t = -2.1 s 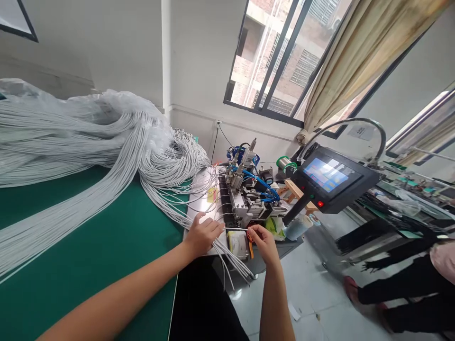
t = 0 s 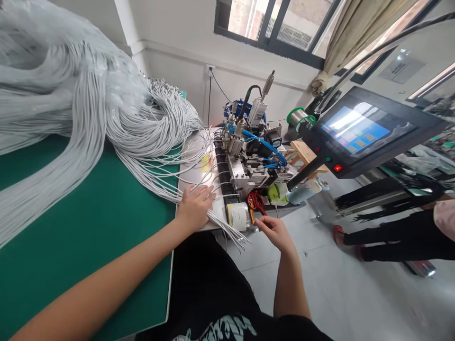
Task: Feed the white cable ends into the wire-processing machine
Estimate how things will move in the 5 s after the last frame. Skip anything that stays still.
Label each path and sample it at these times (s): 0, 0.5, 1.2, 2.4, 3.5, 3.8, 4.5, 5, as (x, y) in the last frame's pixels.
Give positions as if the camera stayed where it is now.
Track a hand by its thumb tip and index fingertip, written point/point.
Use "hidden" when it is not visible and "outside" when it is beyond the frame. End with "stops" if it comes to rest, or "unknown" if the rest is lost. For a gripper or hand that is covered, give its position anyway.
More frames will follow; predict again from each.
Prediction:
white cable: hidden (235, 233) (232, 205) (227, 197) (222, 186) stops
white cable: hidden hidden hidden hidden (235, 224) (237, 216) (231, 198) (228, 196)
left hand: (209, 203)/(217, 197) (210, 203)/(220, 199) (216, 211)/(227, 207) (208, 206)/(219, 199) (208, 206)/(221, 202) (224, 222)/(229, 211) (213, 204)/(223, 200) (209, 204)/(219, 198)
right hand: (256, 221)/(258, 230) (250, 244)/(252, 250) (252, 193)/(252, 198) (242, 194)/(247, 200) (249, 236)/(251, 242) (254, 217)/(255, 222) (246, 193)/(247, 197) (241, 194)/(246, 200)

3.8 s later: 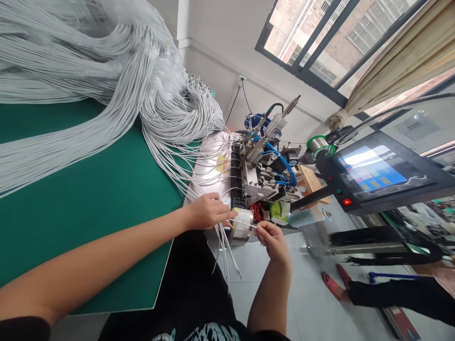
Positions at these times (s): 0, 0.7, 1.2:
white cable: (242, 222) (240, 203) (236, 200)
left hand: (230, 224)/(236, 215) (222, 203)/(232, 202) (217, 202)/(228, 200)
right hand: (258, 227)/(257, 233) (254, 202)/(253, 206) (249, 201)/(251, 209)

